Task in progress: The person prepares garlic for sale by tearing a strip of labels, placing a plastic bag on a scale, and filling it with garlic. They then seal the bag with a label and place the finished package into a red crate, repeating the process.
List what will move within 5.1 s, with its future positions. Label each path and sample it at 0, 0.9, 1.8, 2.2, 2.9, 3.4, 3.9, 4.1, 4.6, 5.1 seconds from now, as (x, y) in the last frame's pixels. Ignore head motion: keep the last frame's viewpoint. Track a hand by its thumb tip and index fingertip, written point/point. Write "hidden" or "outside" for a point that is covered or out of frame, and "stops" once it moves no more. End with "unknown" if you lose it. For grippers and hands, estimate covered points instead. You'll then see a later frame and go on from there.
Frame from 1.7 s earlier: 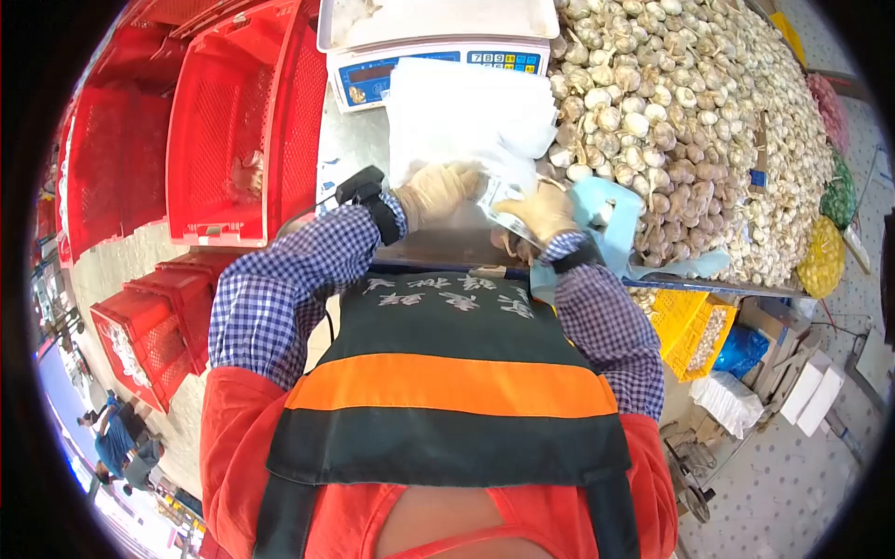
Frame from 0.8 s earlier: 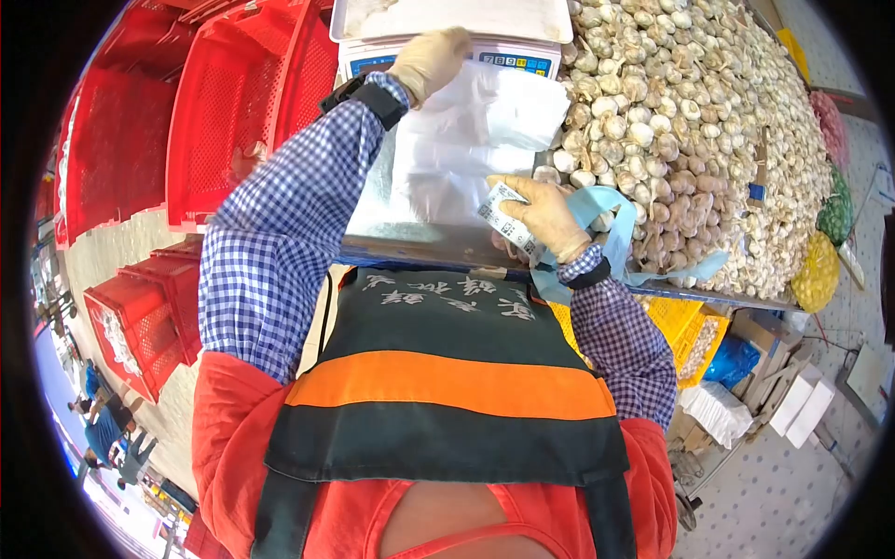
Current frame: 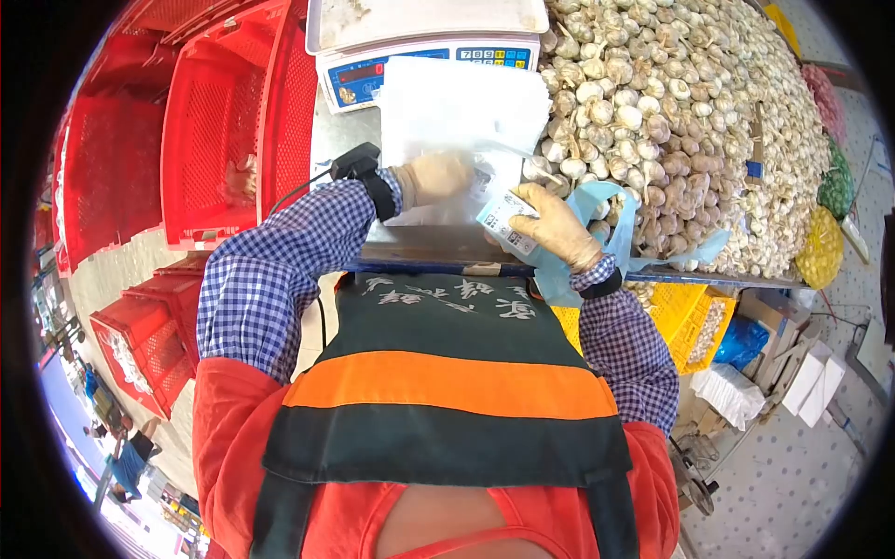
light blue label strip: (594, 217) (608, 211) (605, 215) (603, 208) (627, 229) (667, 315) (581, 395) (571, 318) (505, 191) (475, 198)
stack of labeled white plastic bags: (447, 147) (443, 149) (442, 148) (439, 159) (448, 149) (455, 141) (457, 160) (473, 171) (432, 170) (420, 176)
left hand: (462, 178)/(470, 170) (462, 197)/(476, 178) (467, 186)/(467, 179) (453, 103)/(450, 100) (464, 197)/(490, 178) (472, 193)/(480, 181) (474, 103)/(471, 103) (522, 141)/(543, 91) (487, 148)/(486, 84) (453, 163)/(436, 102)
right hand: (512, 218)/(512, 202) (511, 207)/(531, 204) (504, 211)/(505, 209) (495, 192)/(502, 191) (614, 260)/(655, 234) (688, 360)/(681, 358) (584, 424)/(588, 430) (574, 318)/(587, 313) (484, 191)/(517, 180) (473, 193)/(504, 172)

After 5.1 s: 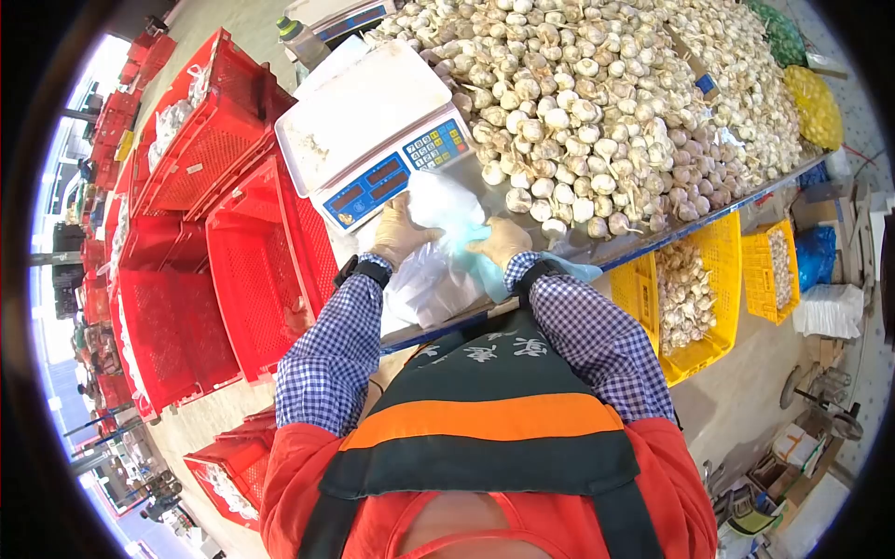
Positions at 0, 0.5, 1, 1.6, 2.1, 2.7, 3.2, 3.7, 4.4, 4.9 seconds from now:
light blue label strip: (475, 254) (467, 269) (478, 281) (563, 255) (721, 238) (624, 147) (463, 160) (430, 88) (589, 206) (706, 292)
stack of labeled white plastic bags: (431, 259) (422, 264) (388, 252) (351, 227) (306, 261) (432, 240) (450, 238) stops
bunch of plain white plastic bags: hidden hidden hidden (510, 232) (685, 209) (554, 98) (419, 105) (399, 89) (348, 54) (339, 51)
left hand: (441, 234)/(408, 195) (424, 247)/(405, 208) (368, 237)/(372, 215) (303, 218)/(305, 195) (247, 258)/(242, 226) (390, 291)/(400, 287) (349, 105)/(376, 97) (360, 96)/(359, 62) (336, 70)/(336, 54) (553, 319)/(567, 301)
right hand: (469, 251)/(490, 223) (452, 250)/(476, 228) (455, 260)/(461, 242) (544, 229)/(547, 216) (714, 172)/(720, 161) (602, 82)/(609, 82) (446, 96)/(444, 107) (408, 50)/(416, 54) (622, 199)/(613, 171) (769, 264)/(787, 249)

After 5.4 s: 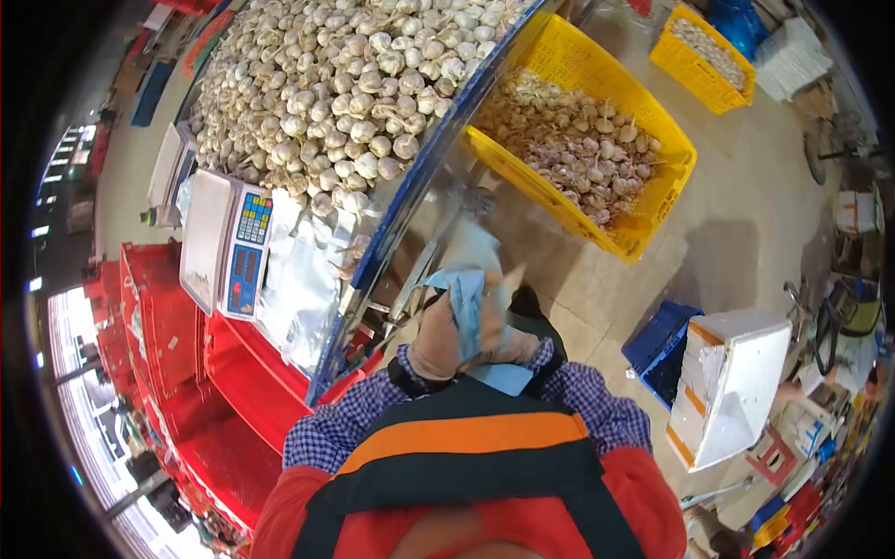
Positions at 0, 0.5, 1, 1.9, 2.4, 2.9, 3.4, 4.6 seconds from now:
light blue label strip: (468, 300) (479, 299) (400, 281) hidden hidden hidden hidden hidden
stack of labeled white plastic bags: (301, 279) (301, 279) (301, 279) (301, 279) (301, 279) (295, 286) (282, 306) (287, 309)
crumpled dirty plastic bag: (305, 394) (305, 394) (305, 394) (305, 394) (305, 394) (305, 394) (305, 394) (329, 384)
left hand: (458, 278)/(487, 278) (491, 307)/(489, 304) (388, 267)/(390, 262) (358, 218)/(352, 213) (437, 348)/(441, 335) (326, 317)/(301, 286) (241, 303)/(250, 303) (317, 379)/(329, 390)
right hand: (465, 364)/(448, 310) (484, 289)/(481, 272) (465, 290)/(463, 290) (543, 282)/(543, 279) (486, 299)/(476, 278) (302, 263)/(298, 250) (268, 268)/(264, 252) (275, 241)/(274, 228)

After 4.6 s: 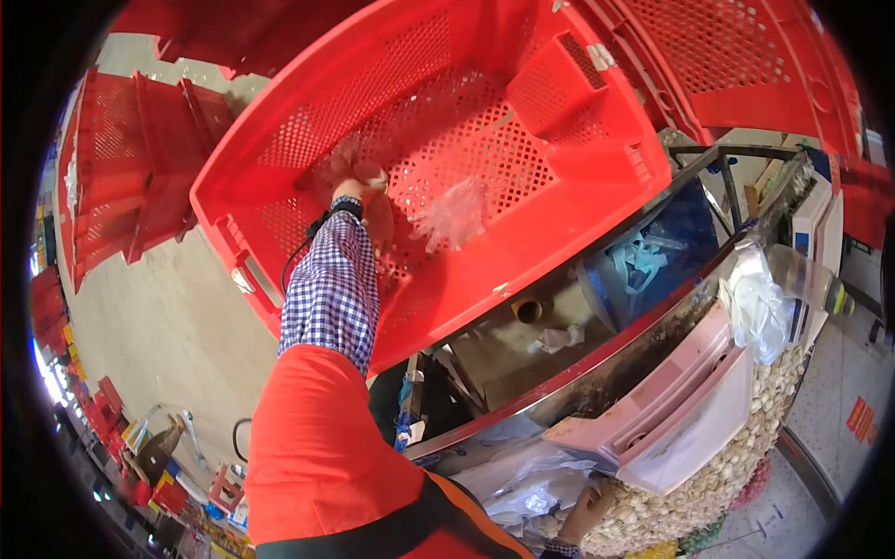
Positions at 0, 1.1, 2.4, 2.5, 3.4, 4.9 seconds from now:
crumpled dirty plastic bag: (366, 189) (422, 186) (481, 527) (477, 515) (373, 558) hidden
left hand: (380, 181)/(357, 187) (410, 220)/(435, 219) (474, 537)/(473, 538) (471, 524)/(475, 522) outside (543, 508)/(556, 493)
right hand: (588, 490)/(601, 480) (559, 528)/(576, 521) (345, 547)/(344, 540) (353, 551)/(351, 545) (328, 515)/(325, 515) outside

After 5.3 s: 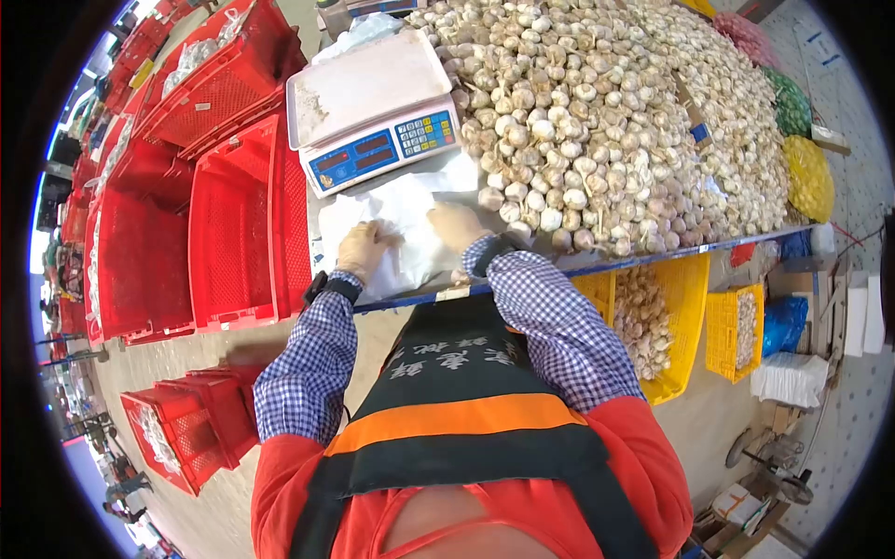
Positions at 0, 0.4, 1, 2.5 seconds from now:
stack of labeled white plastic bags: (399, 226) (388, 229) (370, 227) (325, 221)
left hand: (394, 239)/(377, 237) (368, 234)/(363, 235) (323, 224)/(321, 226) (303, 216)/(299, 224)
right hand: (436, 222)/(435, 222) (435, 208)/(434, 206) (542, 135)/(551, 137) (359, 26)/(365, 17)

